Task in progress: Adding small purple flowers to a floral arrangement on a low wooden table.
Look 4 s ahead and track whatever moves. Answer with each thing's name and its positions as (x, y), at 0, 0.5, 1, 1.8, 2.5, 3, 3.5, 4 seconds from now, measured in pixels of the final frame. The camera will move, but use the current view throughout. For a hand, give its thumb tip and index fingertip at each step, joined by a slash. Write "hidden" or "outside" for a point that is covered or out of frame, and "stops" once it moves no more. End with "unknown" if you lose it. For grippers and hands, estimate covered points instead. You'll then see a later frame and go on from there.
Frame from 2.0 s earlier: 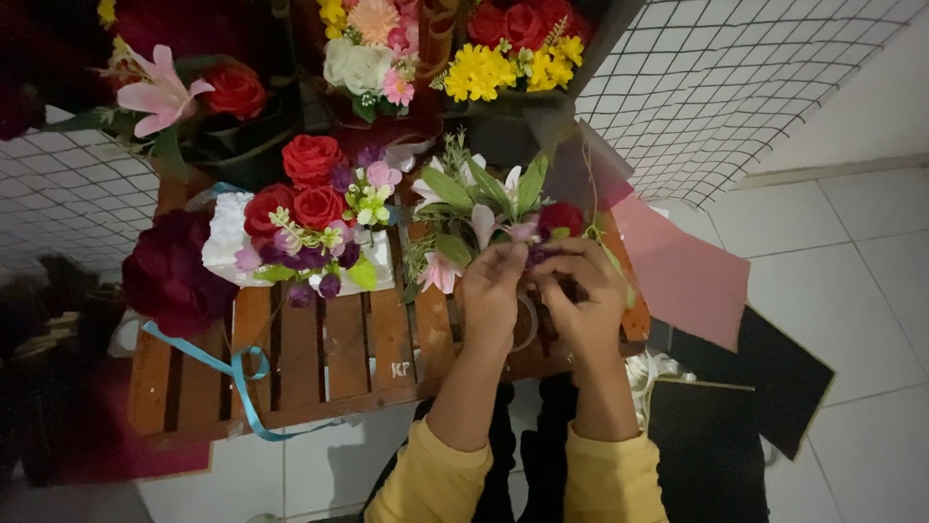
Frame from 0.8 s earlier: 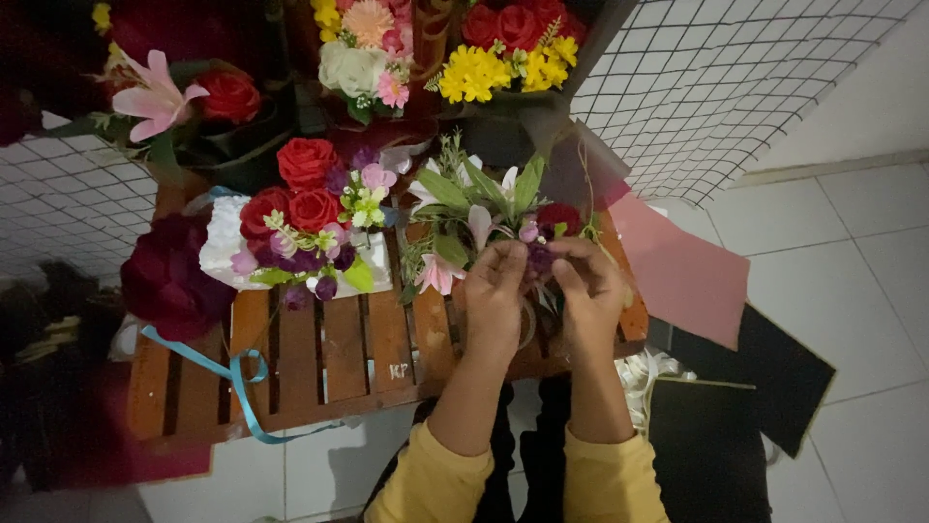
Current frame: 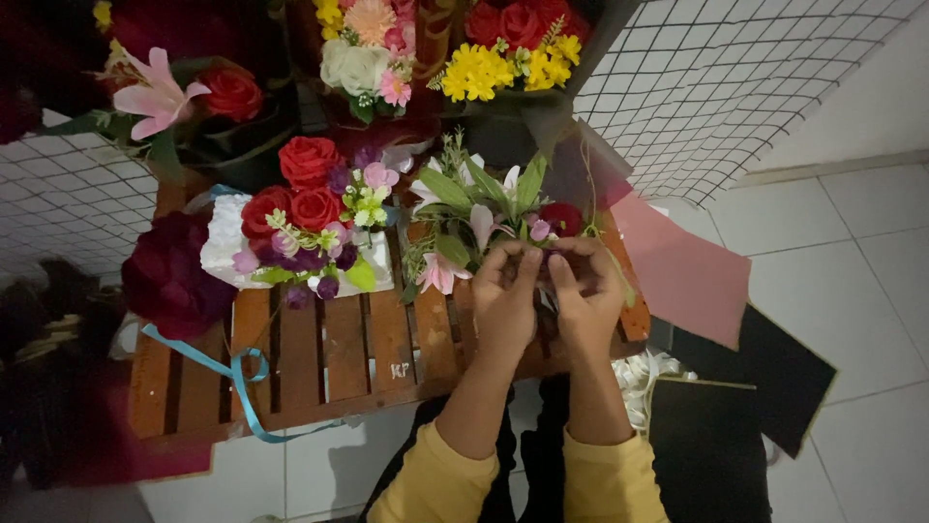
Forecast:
left hand: (532, 249)/(537, 256) (540, 252)/(546, 256) (544, 251)/(552, 256) (541, 255)/(548, 257) (528, 251)/(537, 255) (533, 252)/(540, 258) (525, 247)/(532, 256) (509, 244)/(517, 252)
right hand: (560, 261)/(560, 248) (557, 263)/(559, 252) (560, 265)/(555, 256) (567, 252)/(566, 256) (556, 272)/(551, 257) (560, 275)/(551, 276) (558, 278)/(556, 276) (581, 265)/(585, 224)

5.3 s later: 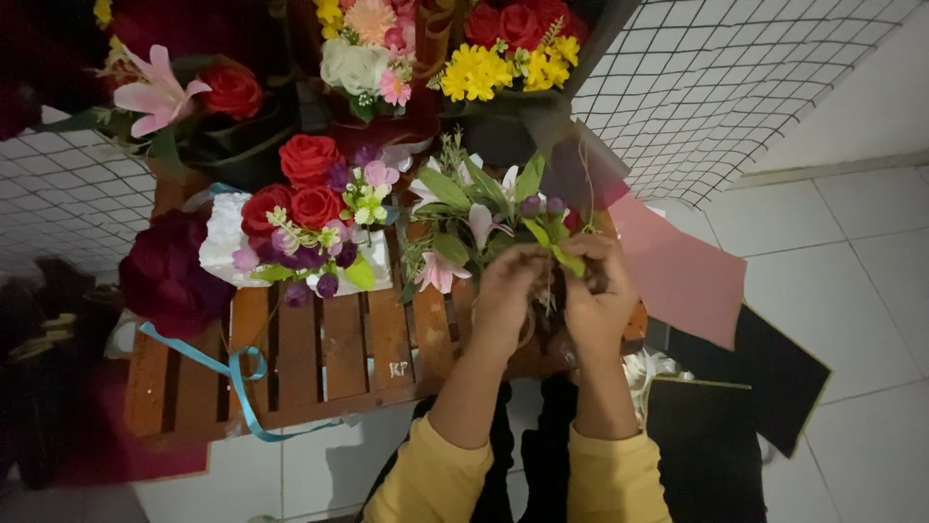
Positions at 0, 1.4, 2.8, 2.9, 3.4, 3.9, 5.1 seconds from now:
small purple flower sprig with green leaves: (549, 232) (522, 225) (549, 240) (545, 237) (569, 245) (578, 251) (545, 227)
left hand: (538, 260)/(548, 254) (521, 250)/(511, 243) (544, 253)/(535, 238) (542, 262)/(531, 239) (547, 264)/(543, 247) (549, 264)/(541, 251) (531, 250)/(531, 237)
right hand: (565, 250)/(567, 256) (545, 281)/(535, 289) (572, 250)/(565, 264) (579, 248)/(571, 264) (610, 244)/(593, 246) (583, 262)/(576, 244) (562, 264)/(590, 239)

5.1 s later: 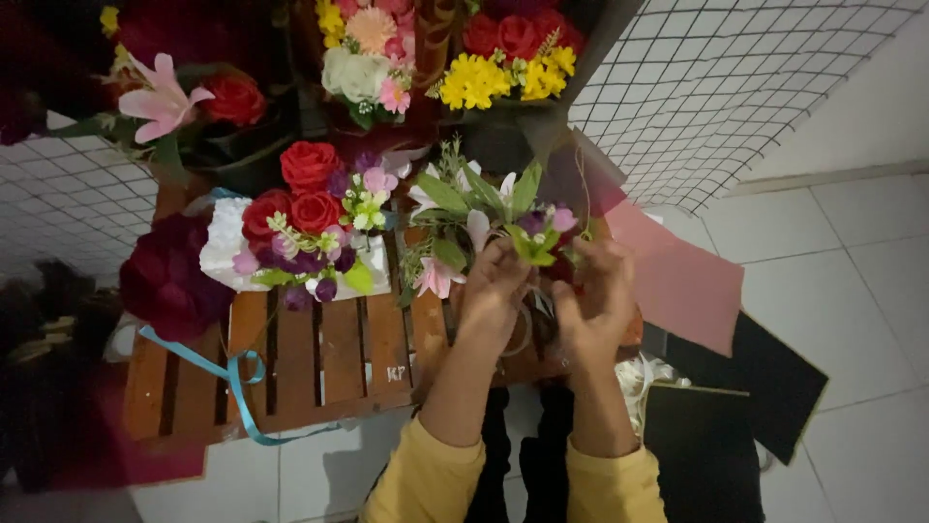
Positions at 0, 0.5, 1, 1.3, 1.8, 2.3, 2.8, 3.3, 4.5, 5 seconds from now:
small purple flower sprig with green leaves: (537, 237) (523, 230) (518, 229) (529, 232) (528, 234) (518, 223) (563, 259) (548, 256) (535, 242) (524, 235)
left hand: (523, 259)/(524, 246) (520, 257)/(522, 237) (518, 250)/(513, 244) (522, 251)/(519, 247) (525, 256)/(523, 241) (518, 246)/(518, 231) (540, 268)/(533, 260) (529, 258)/(534, 253) (539, 268)/(524, 257) (523, 255)/(520, 240)
right hand: (553, 274)/(580, 249) (541, 273)/(529, 276) (547, 270)/(535, 282) (551, 255)/(571, 249) (549, 258)/(557, 237) (564, 261)/(560, 241) (570, 266)/(563, 254) (566, 256)/(568, 269) (562, 253)/(556, 252) (569, 267)/(583, 253)

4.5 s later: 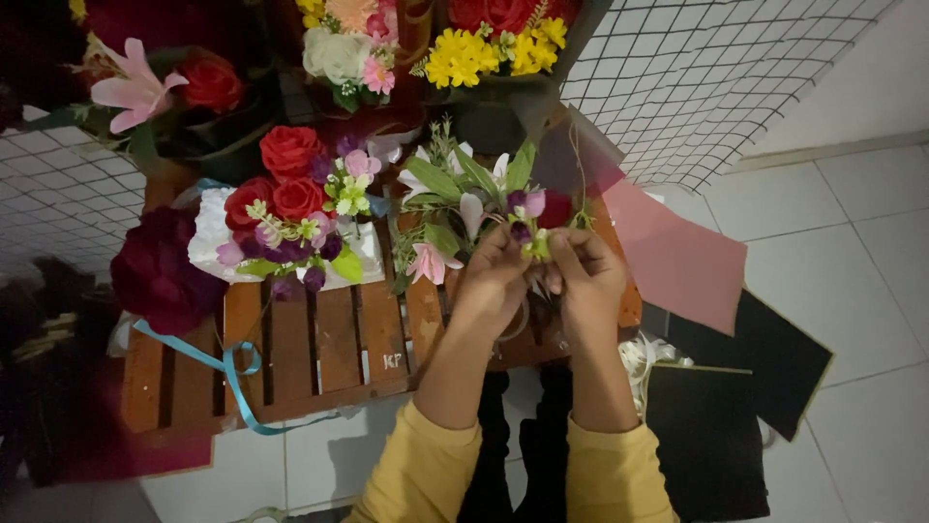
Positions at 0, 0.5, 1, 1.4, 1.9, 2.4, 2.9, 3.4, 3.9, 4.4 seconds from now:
small purple flower sprig with green leaves: (530, 227) (520, 219) (543, 216) (529, 208) (527, 214) (545, 228) (543, 232) (503, 206) (525, 227) (501, 224)
left hand: (535, 252)/(519, 242) (518, 241)/(516, 225) (538, 255)/(526, 233) (520, 245)/(522, 232) (526, 238)/(526, 235) (523, 249)/(527, 238) (522, 250)/(534, 243) (513, 237)/(519, 245) (509, 245)/(517, 242) (502, 243)/(508, 244)
right hand: (558, 237)/(553, 236) (565, 251)/(580, 236) (545, 246)/(533, 237) (533, 252)/(524, 255) (578, 233)/(546, 254) (548, 254)/(550, 277) (551, 253)/(542, 276) (546, 267)/(525, 279) (544, 248)/(533, 266) (519, 260)/(523, 285)

